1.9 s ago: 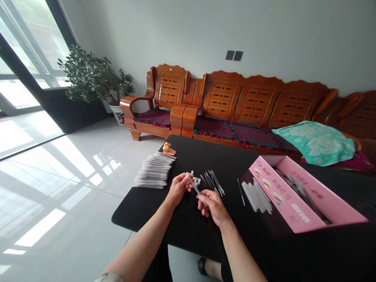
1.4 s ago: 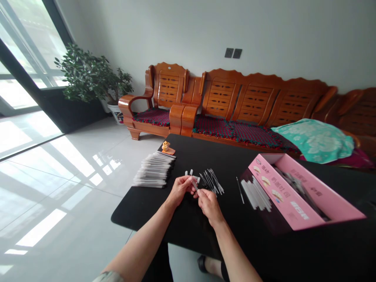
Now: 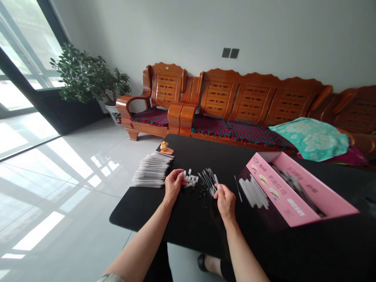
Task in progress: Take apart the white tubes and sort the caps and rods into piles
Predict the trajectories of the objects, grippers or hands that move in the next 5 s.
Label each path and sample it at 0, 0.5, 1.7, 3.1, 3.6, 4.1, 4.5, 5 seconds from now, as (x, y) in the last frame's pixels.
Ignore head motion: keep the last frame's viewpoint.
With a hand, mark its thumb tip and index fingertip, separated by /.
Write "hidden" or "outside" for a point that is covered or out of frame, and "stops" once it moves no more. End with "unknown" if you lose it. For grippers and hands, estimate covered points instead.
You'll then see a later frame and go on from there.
white translucent tube: (216, 188) (234, 184) hidden hidden hidden hidden hidden hidden
white translucent tube: (146, 186) (146, 186) (144, 186) (178, 176) (201, 177) (194, 180) stops
left hand: (184, 173)/(184, 171) (184, 178)/(184, 174) (166, 181)/(169, 179) (187, 182)/(191, 182) (198, 182)/(199, 182) (194, 178)/(197, 180) stops
right hand: (220, 185)/(215, 186) (236, 187)/(235, 187) (222, 186)/(220, 186) (213, 190)/(210, 188) (213, 191)/(211, 188) (206, 193)/(204, 194) stops

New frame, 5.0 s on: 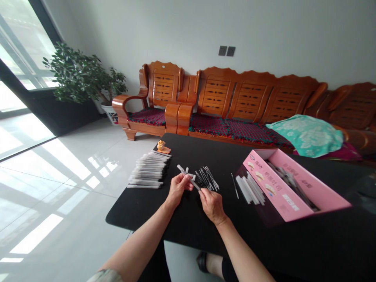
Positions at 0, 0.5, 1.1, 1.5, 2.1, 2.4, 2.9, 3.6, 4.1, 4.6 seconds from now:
white translucent tube: (189, 178) (189, 178) (189, 178) (189, 178) (189, 178) (184, 175) (185, 175) (178, 172) (192, 180) (192, 191)
thin rod: hidden hidden hidden hidden hidden (200, 191) (202, 185) (213, 181) hidden hidden
left hand: (190, 175)/(191, 179) (190, 175)/(192, 179) (190, 176)/(192, 179) (190, 175)/(192, 179) (190, 175)/(192, 179) (186, 173)/(188, 177) (187, 173)/(188, 177) (180, 170)/(182, 172) (192, 178)/(195, 177) (190, 178)/(193, 180)
right hand: (202, 191)/(200, 193) (202, 190)/(201, 191) (202, 191)/(201, 191) (201, 190)/(201, 191) (202, 190)/(201, 192) (204, 190)/(203, 192) (205, 188)/(204, 188) (218, 186)/(217, 188) (201, 191)/(200, 193) (195, 189)/(188, 196)

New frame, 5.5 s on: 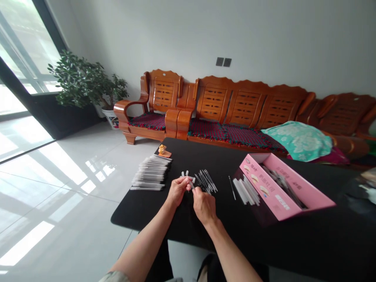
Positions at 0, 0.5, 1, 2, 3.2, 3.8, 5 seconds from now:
white translucent tube: (193, 187) (194, 196) (191, 197) (204, 192) hidden hidden hidden
white translucent tube: (146, 189) (146, 189) (146, 189) (146, 189) (146, 189) (144, 189) (183, 175)
small white cap: (190, 182) (191, 189) (189, 189) (181, 179) (180, 182) hidden hidden
left hand: (189, 179)/(192, 180) (191, 187)/(193, 189) (189, 187)/(192, 190) (182, 178)/(183, 178) (182, 183)/(183, 181) (158, 191)/(162, 188) (193, 185)/(200, 177)
right hand: (193, 190)/(193, 196) (195, 198)/(193, 206) (194, 197)/(189, 206) (206, 197)/(203, 198) (210, 184)/(209, 183) (212, 184)/(212, 184) (205, 189)/(202, 187)

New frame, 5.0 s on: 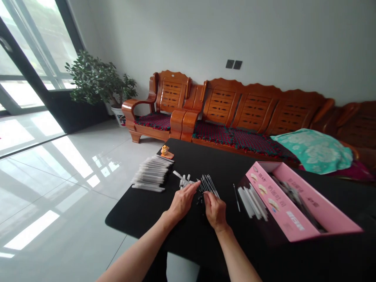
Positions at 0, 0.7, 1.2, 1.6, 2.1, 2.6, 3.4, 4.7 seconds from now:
white translucent tube: (184, 179) (194, 181) (186, 184) (181, 181) (181, 181) (180, 181) (193, 190) (190, 195)
thin rod: hidden hidden hidden (197, 192) (201, 185) (199, 192) hidden hidden
left hand: (195, 191)/(202, 183) (190, 184)/(191, 183) (186, 180)/(188, 183) (181, 178)/(183, 181) (181, 178)/(183, 181) (181, 178)/(182, 180) (192, 188)/(194, 185) (187, 183)/(190, 189)
right hand: (207, 196)/(204, 193) (205, 197)/(202, 194) (200, 198)/(197, 197) (204, 195)/(202, 193) (204, 193)/(204, 191) (204, 195)/(201, 193) (200, 197)/(199, 195) (192, 194)/(186, 203)

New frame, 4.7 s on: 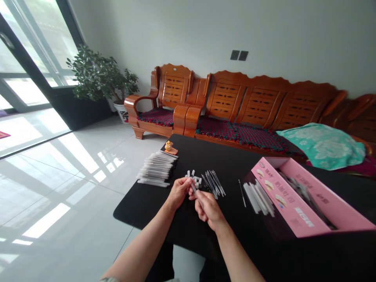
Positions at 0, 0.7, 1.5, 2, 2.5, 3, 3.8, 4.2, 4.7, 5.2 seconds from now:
white translucent tube: (196, 191) (207, 186) (251, 190) hidden hidden hidden hidden hidden hidden hidden
white translucent tube: (152, 183) (152, 183) (152, 183) (152, 183) (152, 183) (153, 185) (174, 181) (192, 181) (199, 176) (193, 179)
left hand: (192, 179)/(195, 185) (190, 177)/(191, 177) (191, 181)/(192, 178) (187, 183)/(189, 181) (160, 189)/(163, 187) (161, 190)/(164, 187) (187, 185)/(190, 186) (201, 187)/(207, 187) (198, 182)/(199, 181) (196, 180)/(197, 182)
right hand: (197, 190)/(192, 199) (210, 192)/(207, 191) (252, 187)/(253, 187) (223, 187)/(223, 186) (223, 188)/(223, 186) (223, 188)/(222, 186) (216, 191)/(213, 187) (208, 193)/(206, 193) (210, 194)/(207, 193) (206, 194)/(204, 195)

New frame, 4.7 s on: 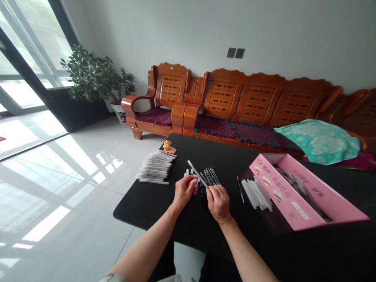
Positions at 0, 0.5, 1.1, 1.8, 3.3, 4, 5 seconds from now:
white translucent tube: (197, 174) (191, 177) (191, 177) (191, 177) (183, 174) (187, 175) (197, 182)
left hand: (196, 180)/(198, 179) (195, 178)/(196, 180) (195, 177)/(195, 181) (195, 178)/(195, 181) (189, 175)/(189, 178) (190, 175)/(191, 178) (189, 175)/(192, 176)

